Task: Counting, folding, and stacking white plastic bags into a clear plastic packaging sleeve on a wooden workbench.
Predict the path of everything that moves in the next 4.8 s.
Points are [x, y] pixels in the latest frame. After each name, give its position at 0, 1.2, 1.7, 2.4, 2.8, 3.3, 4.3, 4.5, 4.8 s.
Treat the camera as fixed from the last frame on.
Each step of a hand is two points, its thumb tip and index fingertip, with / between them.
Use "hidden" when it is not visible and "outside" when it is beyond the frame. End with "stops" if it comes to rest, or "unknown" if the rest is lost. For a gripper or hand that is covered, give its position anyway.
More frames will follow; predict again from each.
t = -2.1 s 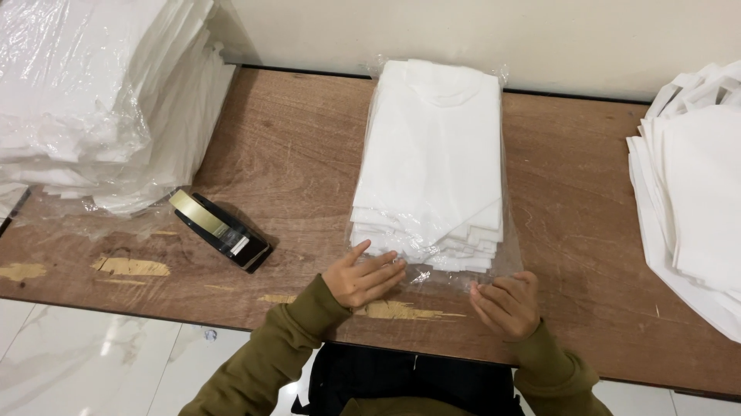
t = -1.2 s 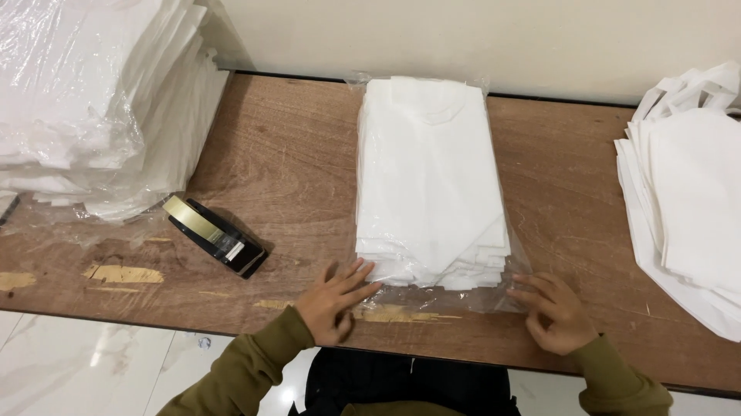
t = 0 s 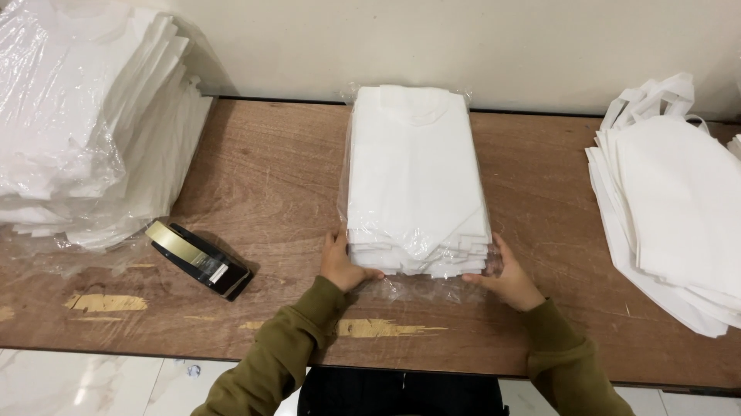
left hand: [385, 279]/[347, 226] [406, 242]/[399, 190] [433, 268]/[452, 242] [431, 279]/[452, 260] [431, 283]/[450, 261] [430, 291]/[440, 273] [431, 310]/[427, 274] [421, 282]/[424, 275] [406, 275]/[408, 269]
right hand: [456, 280]/[493, 235] [518, 255]/[501, 230] [497, 273]/[473, 266] [490, 289]/[465, 276] [484, 290]/[463, 279] [482, 292]/[463, 281] [482, 268]/[471, 268] [484, 264]/[473, 265] [485, 257]/[474, 264]

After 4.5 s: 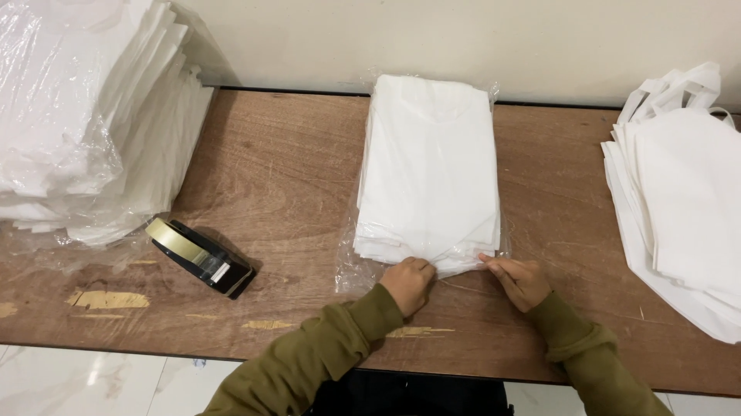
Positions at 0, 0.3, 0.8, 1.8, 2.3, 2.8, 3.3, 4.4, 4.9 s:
stack of white bags in clear plastic sleeve: [430, 173] [430, 172] [437, 174] [427, 171] [424, 168] [418, 165] [416, 160] stops
left hand: [427, 282]/[431, 275] [412, 276]/[415, 270] [371, 280]/[382, 270] [348, 239]/[353, 241] [340, 224]/[348, 226] [343, 208]/[347, 222] [338, 198]/[341, 216] [409, 216]/[401, 215] [411, 205]/[404, 206]
right hand: [494, 266]/[483, 267] [495, 260]/[483, 266] [505, 255]/[492, 263] [500, 254]/[486, 265] [511, 237]/[496, 248] [492, 211]/[487, 236] [470, 208]/[471, 228] [476, 206]/[474, 231] [481, 202]/[481, 218]

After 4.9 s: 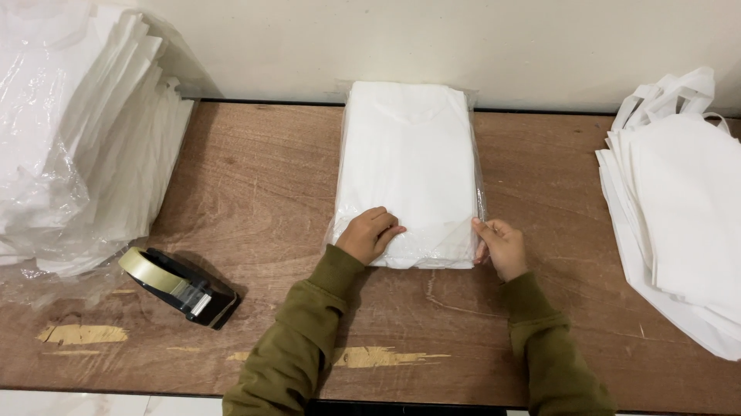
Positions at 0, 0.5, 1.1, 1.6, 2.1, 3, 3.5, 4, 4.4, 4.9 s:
stack of white bags in clear plastic sleeve: [409, 176] [406, 176] [405, 176] [408, 175] [406, 180] [395, 182] [402, 182] [400, 179] stops
black tape dispenser: [181, 287] [181, 287] [181, 287] [181, 287] [181, 287] [177, 278] [262, 222] [281, 215] stops
right hand: [475, 220]/[476, 236] [501, 218]/[510, 213] [421, 250]/[406, 238] [430, 243]/[417, 234] [321, 254]/[331, 245] [182, 319]/[221, 291] [257, 253]/[295, 237] [263, 257]/[305, 245] [261, 254]/[306, 222] [273, 216]/[291, 230]

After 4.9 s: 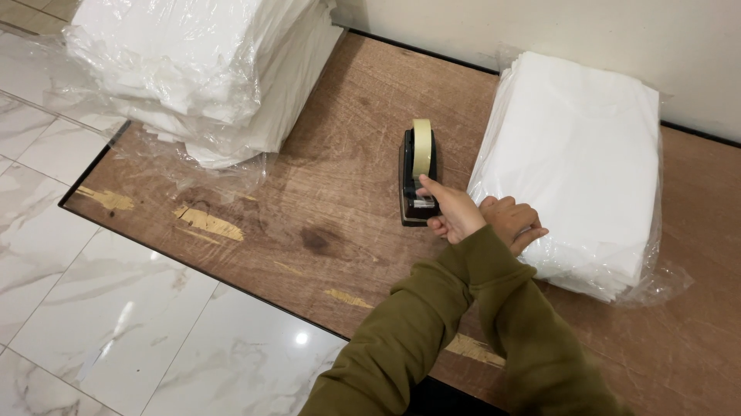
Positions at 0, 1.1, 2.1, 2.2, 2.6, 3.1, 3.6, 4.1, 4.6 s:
piece of clear tape: hidden hidden [422, 214] [421, 214] [424, 215] [423, 219] [425, 220] [429, 220] [483, 225]
left hand: [546, 229]/[532, 230] [544, 230]/[532, 231] [544, 231]/[532, 231] [543, 231]/[531, 232] [543, 230]/[532, 231] [546, 230]/[534, 231] [546, 230]/[534, 232] [546, 230]/[534, 232] [526, 231]/[518, 231]
right hand: [420, 174]/[422, 192] [427, 192]/[425, 207] [420, 211]/[417, 224] [419, 212]/[420, 228] [420, 209]/[415, 227] [419, 211]/[419, 223] [424, 212]/[425, 223] [424, 216]/[425, 227] [482, 226]/[469, 232]

